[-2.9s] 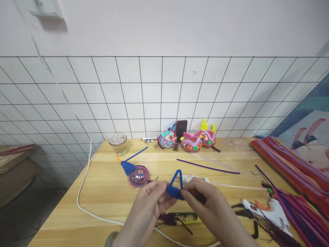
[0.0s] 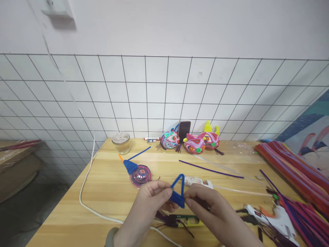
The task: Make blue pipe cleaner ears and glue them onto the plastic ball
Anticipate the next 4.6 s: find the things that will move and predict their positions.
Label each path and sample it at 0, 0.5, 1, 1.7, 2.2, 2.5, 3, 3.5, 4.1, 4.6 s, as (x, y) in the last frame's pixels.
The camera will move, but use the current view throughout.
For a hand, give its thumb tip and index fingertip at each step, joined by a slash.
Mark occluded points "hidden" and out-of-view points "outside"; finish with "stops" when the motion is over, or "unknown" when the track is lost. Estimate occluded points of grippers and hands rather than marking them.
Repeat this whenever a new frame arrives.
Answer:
blue pipe cleaner triangle ear: (178, 192) (179, 194) (181, 203) (182, 209) (183, 214) (184, 217) (182, 208) (183, 205) (182, 194) (177, 190)
left hand: (176, 188)/(175, 191) (176, 190)/(174, 192) (176, 195)/(176, 197) (178, 200)/(176, 200) (179, 203)/(176, 205) (179, 207)/(176, 207) (180, 203)/(181, 204) (183, 198)/(184, 192) (177, 188)/(178, 193) (177, 188)/(175, 191)
right hand: (185, 199)/(184, 209) (184, 202)/(185, 211) (187, 216)/(185, 217) (185, 225)/(183, 227) (188, 233)/(184, 229) (186, 234)/(177, 222) (181, 216)/(173, 220) (180, 209)/(179, 218) (184, 196)/(183, 205) (186, 200)/(183, 197)

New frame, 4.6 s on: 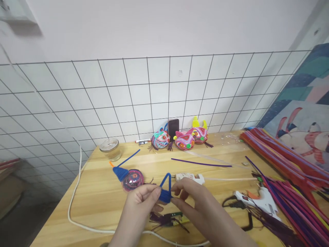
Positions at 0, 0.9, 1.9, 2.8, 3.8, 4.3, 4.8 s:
blue pipe cleaner triangle ear: (166, 190) (166, 194) (167, 192) (168, 193) (164, 192) (166, 195) (169, 206)
long blue pipe cleaner: hidden hidden hidden hidden hidden (188, 217) (187, 230)
left hand: (164, 188)/(164, 192) (165, 189)/(164, 197) (166, 191)/(167, 198) (167, 193)/(169, 199) (166, 192)/(166, 198) (170, 197)/(169, 203) (177, 206)/(175, 214)
right hand: (175, 199)/(171, 196) (170, 195)/(175, 212) (170, 193)/(175, 209) (168, 196)/(172, 210) (170, 200)/(165, 207) (169, 193)/(166, 191) (169, 194)/(170, 202)

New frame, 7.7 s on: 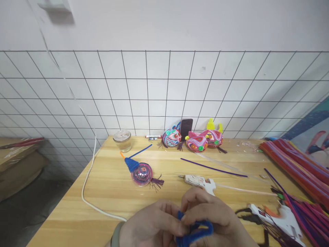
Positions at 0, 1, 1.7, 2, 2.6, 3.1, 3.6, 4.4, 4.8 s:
blue pipe cleaner triangle ear: (193, 231) (185, 193) (181, 196) (179, 194) stops
left hand: (190, 234)/(191, 231) (182, 194)/(181, 194) (178, 188)/(179, 199) (175, 185)/(176, 195) (177, 186)/(175, 198) (178, 186)/(177, 196) (176, 186)/(174, 197) (178, 186)/(175, 194) (179, 188)/(177, 196)
right hand: outside/(181, 229) (183, 194)/(178, 192) (179, 196)/(182, 205) (179, 196)/(183, 208) (181, 197)/(181, 207) (179, 196)/(186, 207) (179, 195)/(185, 207) (180, 197)/(179, 203) (182, 199)/(182, 208)

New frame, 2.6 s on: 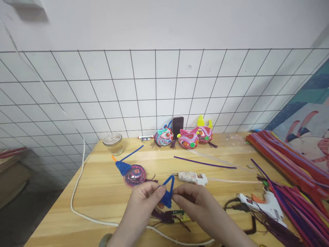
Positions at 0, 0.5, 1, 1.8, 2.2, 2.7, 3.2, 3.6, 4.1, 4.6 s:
blue pipe cleaner triangle ear: (168, 193) (168, 194) (168, 193) (166, 191) (167, 193) (168, 201) (170, 204) (172, 212) (175, 220) (177, 216)
left hand: (167, 186)/(167, 198) (168, 186)/(168, 196) (167, 186)/(166, 197) (168, 186)/(166, 193) (168, 188)/(167, 196) (168, 193)/(168, 200) (171, 196)/(173, 203) (173, 201)/(176, 212) (175, 211)/(179, 223) (179, 205)/(183, 220)
right hand: (171, 197)/(172, 206) (169, 195)/(177, 206) (169, 195)/(176, 206) (170, 197)/(170, 203) (172, 199)/(173, 207) (171, 206)/(172, 218) (171, 214)/(173, 219) (175, 221)/(178, 209) (175, 224)/(178, 214) (176, 219)/(173, 213)

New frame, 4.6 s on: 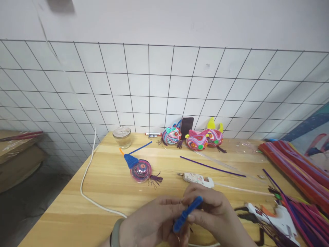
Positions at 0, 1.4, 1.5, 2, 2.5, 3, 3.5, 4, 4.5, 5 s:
blue pipe cleaner triangle ear: (187, 214) (183, 191) (183, 191) (177, 189) (177, 190) (175, 191) stops
left hand: (189, 204)/(192, 219) (183, 191)/(179, 189) (181, 189)/(178, 190) (177, 183)/(173, 185) (179, 187)/(175, 187) (177, 185)/(175, 191) (178, 185)/(176, 193) (174, 179)/(177, 191) (180, 190)/(176, 193) (180, 187)/(175, 191)
right hand: (186, 217)/(183, 211) (180, 190)/(179, 196) (181, 189)/(179, 196) (180, 190)/(181, 199) (180, 193)/(181, 200) (179, 190)/(183, 203) (179, 190)/(182, 198) (179, 192)/(183, 201) (179, 192)/(178, 199) (181, 193)/(177, 200)

